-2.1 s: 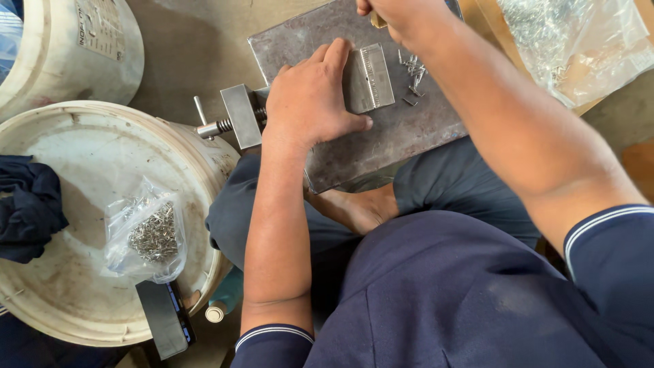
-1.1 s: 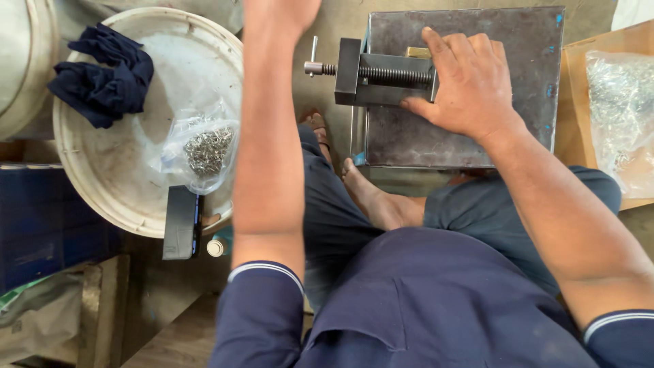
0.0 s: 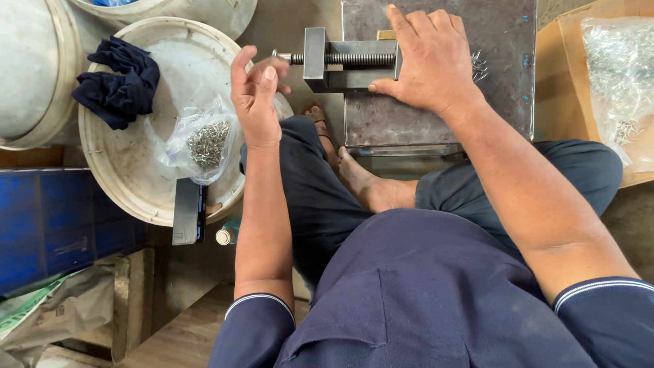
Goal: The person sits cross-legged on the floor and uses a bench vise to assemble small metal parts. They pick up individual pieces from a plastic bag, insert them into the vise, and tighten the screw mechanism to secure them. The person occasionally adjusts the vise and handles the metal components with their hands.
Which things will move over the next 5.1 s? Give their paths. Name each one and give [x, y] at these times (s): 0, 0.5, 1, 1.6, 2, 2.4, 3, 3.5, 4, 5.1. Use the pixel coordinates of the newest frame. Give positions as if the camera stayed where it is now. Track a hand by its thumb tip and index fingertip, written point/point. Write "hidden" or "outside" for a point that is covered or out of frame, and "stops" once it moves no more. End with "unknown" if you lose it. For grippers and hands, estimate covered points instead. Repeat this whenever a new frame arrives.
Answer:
steel bench vise: [363, 61] [351, 55] [352, 55] [343, 60] stops
bunch of small metal pins: [410, 43] [410, 43] [410, 43] [410, 43] [410, 43] [380, 86] [381, 93] [381, 91] [382, 92] [353, 100]
left hand: [274, 72]/[259, 49] [257, 40]/[251, 32] [256, 27]/[273, 51] [279, 83]/[296, 93] [356, 65]/[414, 84] [355, 60]/[411, 80] [360, 62]/[418, 78] [362, 61]/[421, 79] [365, 63]/[419, 82] [364, 78]/[381, 83]
right hand: [373, 90]/[393, 9] [396, 88]/[425, 3] [394, 88]/[420, 13] [400, 99]/[421, 3] [397, 98]/[402, 20] [397, 107]/[399, 39] [396, 104]/[407, 26] [396, 117]/[401, 46] [433, 108]/[446, 74] [409, 82]/[429, 45]

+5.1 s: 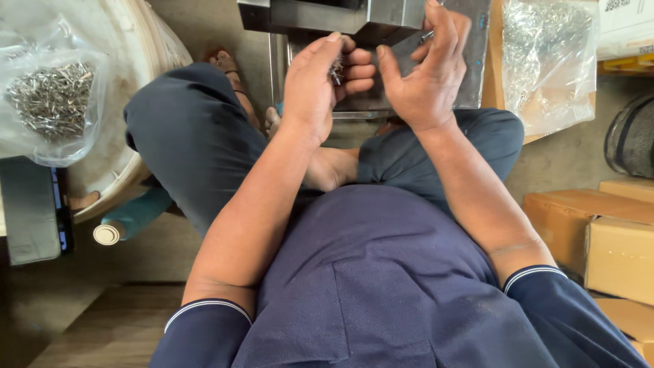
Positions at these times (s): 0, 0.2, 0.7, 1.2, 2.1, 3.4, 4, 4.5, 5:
bunch of small metal pins: [336, 71] [342, 69] [344, 75] [344, 78] [343, 71] [22, 120] hidden hidden hidden
left hand: [333, 35]/[353, 45] [338, 35]/[358, 48] [341, 33]/[359, 49] [346, 34]/[361, 48] [339, 31]/[357, 43] outside/[7, 94] outside [264, 54]/[264, 66] [382, 62]/[381, 65]
right hand: [385, 50]/[431, 7] [391, 47]/[413, 4] [400, 38]/[400, 5] [408, 27]/[409, 15] [386, 37]/[399, 37] [446, 62]/[437, 57] [445, 66]/[445, 64] [424, 70]/[428, 65] [413, 87]/[417, 77]

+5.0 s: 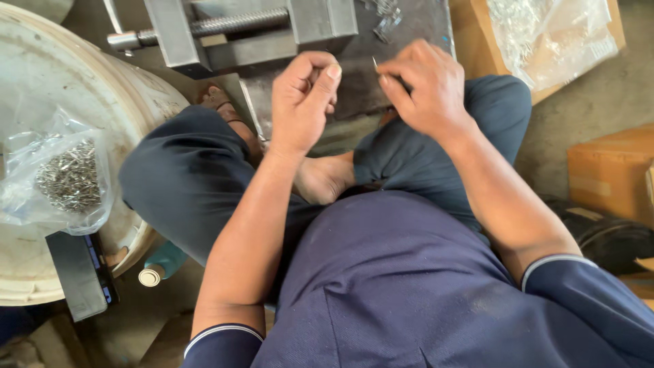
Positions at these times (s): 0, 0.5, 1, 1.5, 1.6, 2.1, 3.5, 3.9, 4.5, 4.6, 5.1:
steel bench vise: [250, 29] [250, 29] [269, 26] [275, 20] [280, 19] [271, 23] [287, 44] stops
thin metal pin: [375, 63] [385, 98] [395, 60] [403, 49] [405, 49] [401, 50] [348, 4] outside hidden hidden hidden
thin metal pin: hidden hidden hidden hidden hidden hidden hidden [76, 45] [228, 70] [252, 74] [362, 91]
left hand: [338, 69]/[340, 72] [354, 74]/[350, 76] outside/[113, 8] [117, 19]/[124, 15] [137, 40]/[124, 18] [166, 50]/[147, 28] [127, 51]/[82, 14] [106, 45]/[53, 18] [286, 119]/[274, 106] [328, 119]/[319, 101] [358, 95]/[358, 104]
right hand: [383, 81]/[385, 70] [386, 109]/[389, 105] [405, 67]/[413, 63] [416, 52]/[421, 48] [418, 51]/[422, 48] [414, 52]/[419, 49] [352, 2]/outside [407, 6]/outside [396, 29]/[392, 27] [396, 28]/[393, 26] [373, 94]/[370, 100]

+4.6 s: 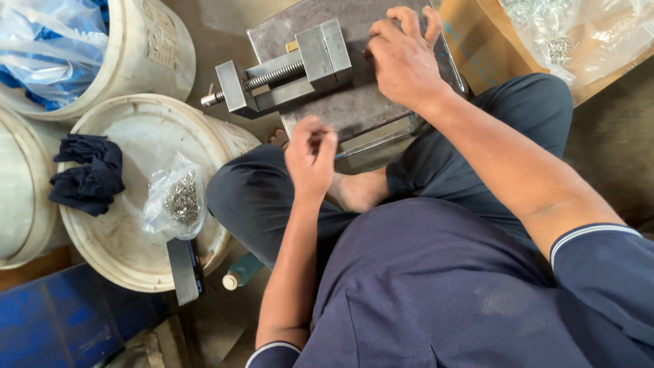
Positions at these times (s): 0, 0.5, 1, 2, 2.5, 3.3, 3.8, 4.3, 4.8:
thin metal pin: [270, 110] [352, 109] [346, 55] hidden hidden hidden hidden hidden hidden
left hand: [328, 134]/[318, 121] [350, 112]/[355, 119] [348, 111]/[355, 117] [350, 114]/[352, 114] [354, 113]/[353, 112] [379, 109]/[372, 90] [370, 102]/[369, 103] [361, 104]/[357, 102] [368, 108]/[364, 96]
right hand: [376, 55]/[374, 55] [359, 109]/[359, 114] [356, 54]/[358, 52] [393, 54]/[392, 46] [392, 79]/[391, 73] [393, 89]/[397, 74] [390, 93]/[388, 85] [392, 106]/[392, 98] [385, 95]/[385, 99]

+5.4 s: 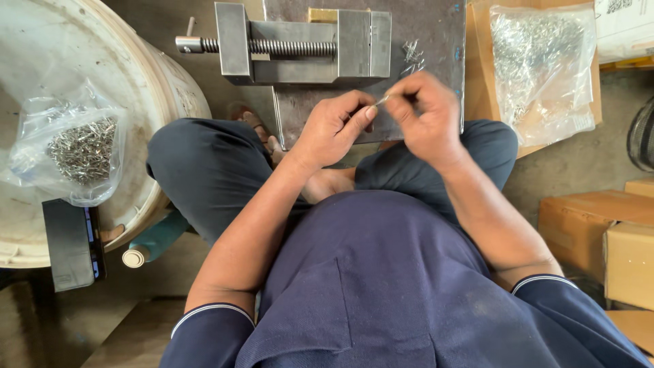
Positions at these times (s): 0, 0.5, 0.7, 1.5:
thin metal pin: [380, 101] [378, 30] [376, 31] hidden
right hand: [391, 94]/[396, 93] [388, 28]/[394, 28] [387, 30]/[391, 28] [410, 108]/[413, 97]

